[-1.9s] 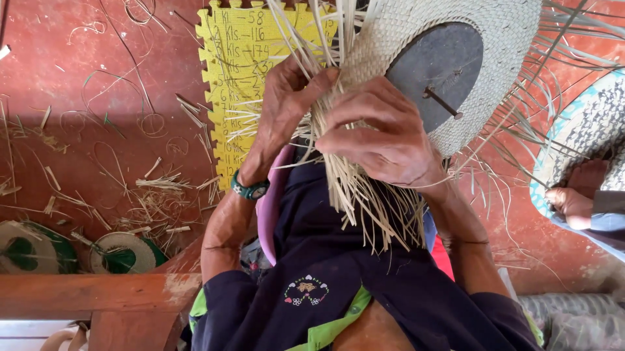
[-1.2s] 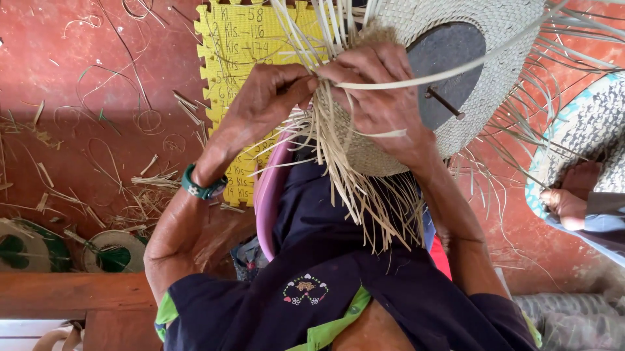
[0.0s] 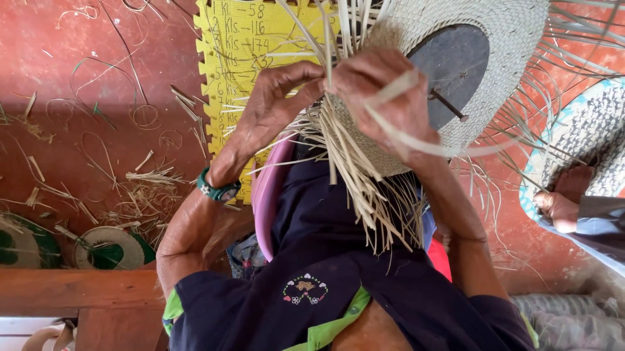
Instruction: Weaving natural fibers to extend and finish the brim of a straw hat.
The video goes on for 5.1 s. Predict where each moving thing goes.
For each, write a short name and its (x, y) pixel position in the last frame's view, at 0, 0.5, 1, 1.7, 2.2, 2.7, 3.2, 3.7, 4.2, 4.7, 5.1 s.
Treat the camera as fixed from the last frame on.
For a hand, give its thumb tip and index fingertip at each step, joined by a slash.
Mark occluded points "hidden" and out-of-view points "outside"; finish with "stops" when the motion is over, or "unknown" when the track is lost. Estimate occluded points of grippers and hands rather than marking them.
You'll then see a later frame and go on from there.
left hand: (324, 83)/(329, 88) (326, 84)/(328, 81) (329, 85)/(334, 78) (339, 82)/(337, 76) (344, 74)/(352, 77) (345, 76)/(344, 79) (355, 73)/(360, 76) (347, 79)/(340, 68) (349, 63)/(330, 70) (323, 86)/(341, 67) (262, 98)/(279, 93)
right hand: (328, 79)/(337, 81) (329, 63)/(337, 59) (336, 56)/(340, 59) (338, 65)/(347, 48) (351, 57)/(352, 59) (348, 63)/(352, 56) (362, 113)/(354, 111) (359, 74)/(352, 57) (339, 134)/(336, 138) (340, 78)/(348, 60) (364, 58)/(336, 46)

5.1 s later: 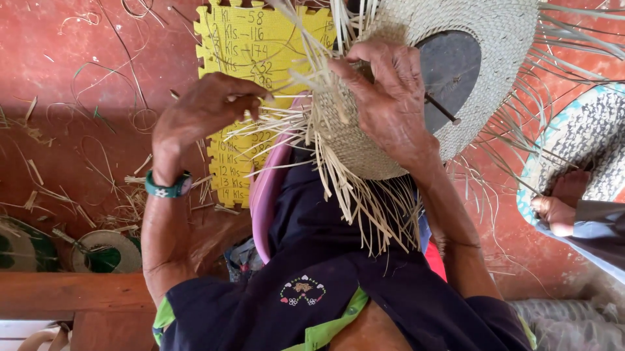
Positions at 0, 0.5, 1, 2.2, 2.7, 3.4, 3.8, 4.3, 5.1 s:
left hand: (260, 103)/(276, 98) (310, 84)/(312, 103) (316, 85)/(317, 102) (323, 81)/(330, 94) (320, 85)/(324, 82) (326, 74)/(335, 75) (334, 82)/(338, 73) (334, 76)/(335, 76) (349, 73)/(355, 50)
right hand: (358, 64)/(331, 52) (332, 76)/(326, 72) (337, 65)/(347, 63) (339, 77)/(346, 76) (325, 72)/(330, 58) (334, 75)/(341, 70) (340, 52)/(346, 53) (341, 66)/(347, 45) (352, 51)/(356, 40)

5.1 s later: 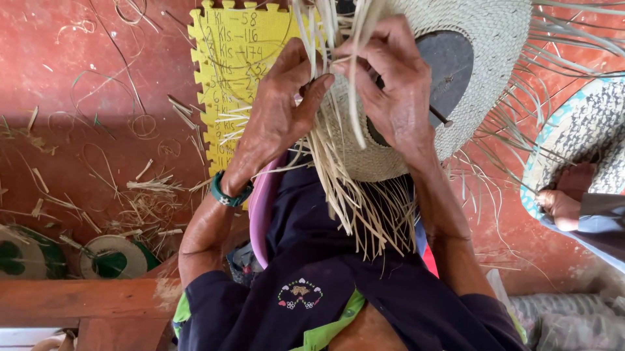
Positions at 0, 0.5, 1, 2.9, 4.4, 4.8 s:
unfinished woven straw hat: (425, 80) (424, 80) (424, 79) (412, 88) (413, 97) (412, 97)
left hand: (334, 79)/(339, 57) (330, 74)/(338, 80) (335, 80)/(339, 80) (336, 78)/(321, 88) (328, 85)/(335, 74) (325, 83)/(333, 77)
right hand: (336, 58)/(339, 47) (342, 81)/(348, 69) (367, 101)/(346, 79) (374, 180)/(372, 167) (427, 179)/(424, 186) (375, 174)/(380, 174)

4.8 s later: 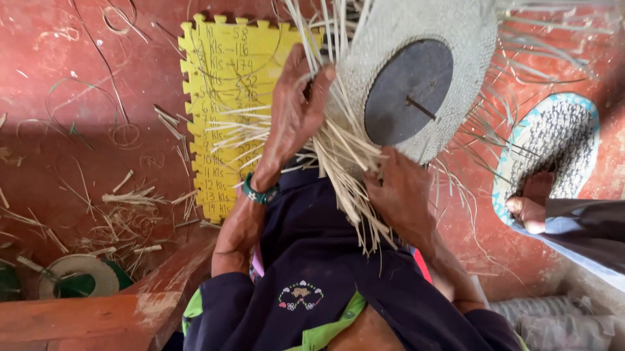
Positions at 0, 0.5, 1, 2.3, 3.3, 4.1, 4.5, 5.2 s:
left hand: (334, 69)/(338, 68) (331, 70)/(331, 73) (327, 71)/(333, 70) (331, 93)/(318, 77) (238, 82)/(239, 92) (297, 79)/(296, 75) (306, 81)/(310, 82) (308, 82)/(313, 81)
right hand: (371, 166)/(377, 165) (368, 175)/(373, 163) (422, 151)/(419, 160) (380, 61)/(384, 59) (322, 72)/(331, 74) (310, 75)/(324, 82) (318, 65)/(328, 73) (318, 89)/(310, 72)

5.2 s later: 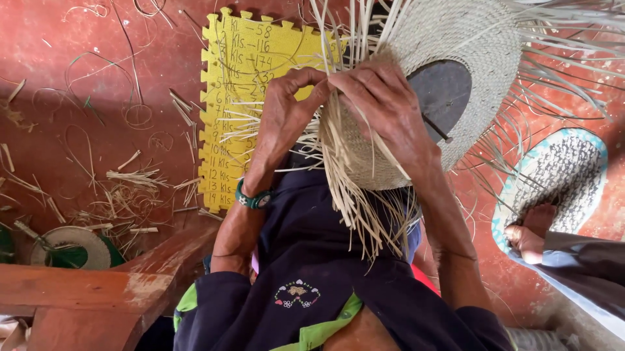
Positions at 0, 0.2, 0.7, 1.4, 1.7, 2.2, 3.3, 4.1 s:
left hand: (330, 86)/(336, 86) (326, 91)/(334, 87) (325, 87)/(340, 87) (336, 82)/(337, 88) (338, 87)/(338, 84) (345, 83)/(352, 76) (351, 78)/(329, 92) (352, 85)/(354, 78)
right hand: (339, 94)/(335, 76) (334, 88)/(339, 77) (342, 84)/(342, 93) (341, 96)/(341, 89) (344, 70)/(350, 65) (347, 76)/(348, 76) (357, 91)/(356, 88) (377, 63)/(374, 55)

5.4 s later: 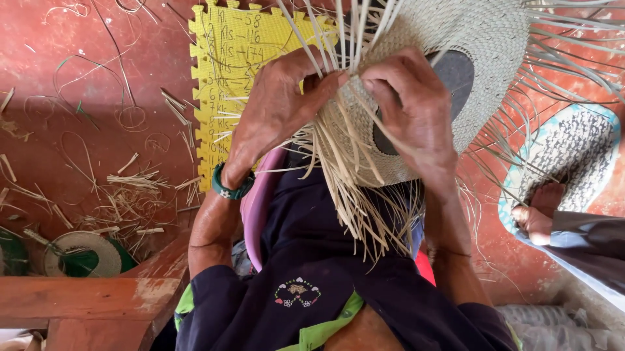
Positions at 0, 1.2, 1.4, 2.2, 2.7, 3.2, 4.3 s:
unfinished woven straw hat: (425, 90) (438, 90) (436, 89) (435, 91) (436, 90) (437, 90) (431, 96)
left hand: (347, 77)/(349, 71) (343, 77)/(340, 67) (345, 77)/(342, 77) (346, 83)/(349, 72) (358, 74)/(358, 64) (358, 76)/(361, 64) (350, 70)/(349, 79)
right hand: (367, 73)/(369, 79) (360, 105)/(358, 96) (385, 59)/(390, 51) (349, 79)/(349, 79) (359, 67)/(372, 70) (362, 63)/(371, 65) (363, 171)/(363, 167)

